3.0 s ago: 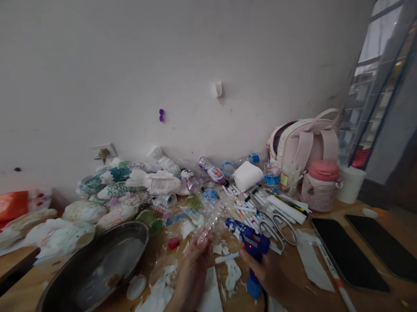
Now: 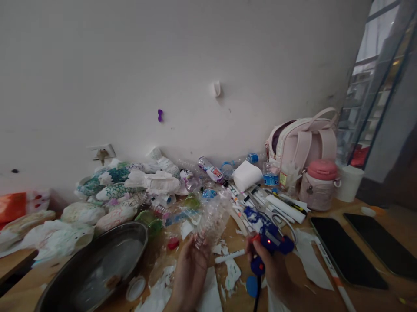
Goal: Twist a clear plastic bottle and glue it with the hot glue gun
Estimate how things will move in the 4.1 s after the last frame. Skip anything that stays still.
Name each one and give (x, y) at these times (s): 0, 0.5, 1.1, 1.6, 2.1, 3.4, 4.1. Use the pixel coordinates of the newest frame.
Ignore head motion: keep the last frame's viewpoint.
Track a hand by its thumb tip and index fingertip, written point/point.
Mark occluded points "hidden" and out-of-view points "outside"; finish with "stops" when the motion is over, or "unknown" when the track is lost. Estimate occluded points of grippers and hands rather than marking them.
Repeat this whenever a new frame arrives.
clear plastic bottle: (212, 223) (230, 237) (229, 237) (231, 238) (232, 240) (231, 245) (232, 244)
blue hot glue gun: (267, 233) (276, 218) (273, 219) (272, 219) (272, 219) (270, 219) (268, 221)
left hand: (196, 239)/(198, 234) (207, 240)/(209, 241) (217, 243)/(214, 247) (216, 243)/(216, 243) (216, 249)/(222, 238) (216, 253)/(224, 243) (218, 250)/(227, 246)
right hand: (253, 238)/(248, 245) (259, 218)/(259, 219) (255, 222)/(257, 221) (254, 221)/(256, 224) (256, 223)/(255, 222) (256, 223)/(255, 219) (254, 223)/(250, 218)

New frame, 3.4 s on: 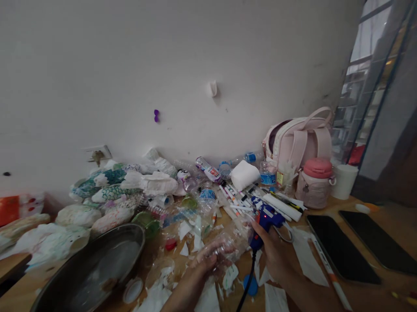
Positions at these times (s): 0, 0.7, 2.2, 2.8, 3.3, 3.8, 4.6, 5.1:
clear plastic bottle: (228, 244) (229, 244) (226, 246) (210, 227) (204, 224) stops
blue hot glue gun: (267, 218) (265, 220) (261, 222) (258, 224) (242, 247) (240, 250) stops
left hand: (213, 253)/(222, 243) (215, 250)/(224, 245) (215, 246)/(221, 249) (197, 234)/(202, 232) (193, 233)/(198, 230) (194, 233)/(199, 229) (192, 233)/(199, 229) (188, 232)/(195, 228)
right hand: (253, 222)/(252, 218) (251, 223)/(247, 218) (246, 227)/(244, 220) (243, 229)/(241, 232) (238, 258)/(238, 250) (236, 261)/(234, 259) unknown

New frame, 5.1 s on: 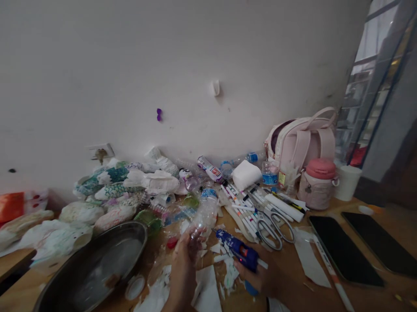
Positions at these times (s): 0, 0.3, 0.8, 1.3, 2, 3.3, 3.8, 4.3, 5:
clear plastic bottle: (203, 222) (204, 219) (223, 243) (227, 238) (210, 226) (210, 228) (209, 229) (207, 222) (209, 226)
blue hot glue gun: (239, 250) (238, 244) (251, 235) (263, 225) (260, 228) hidden hidden (249, 246) (250, 245)
left hand: (190, 231)/(196, 227) (189, 235)/(195, 228) (207, 241)/(209, 243) (211, 246)/(218, 235) (202, 234)/(207, 230) (209, 238)/(211, 234) (216, 243)/(219, 238) (202, 235)/(204, 231) (216, 242)/(209, 235)
right hand: (237, 263)/(237, 261) (235, 256)/(235, 252) unknown

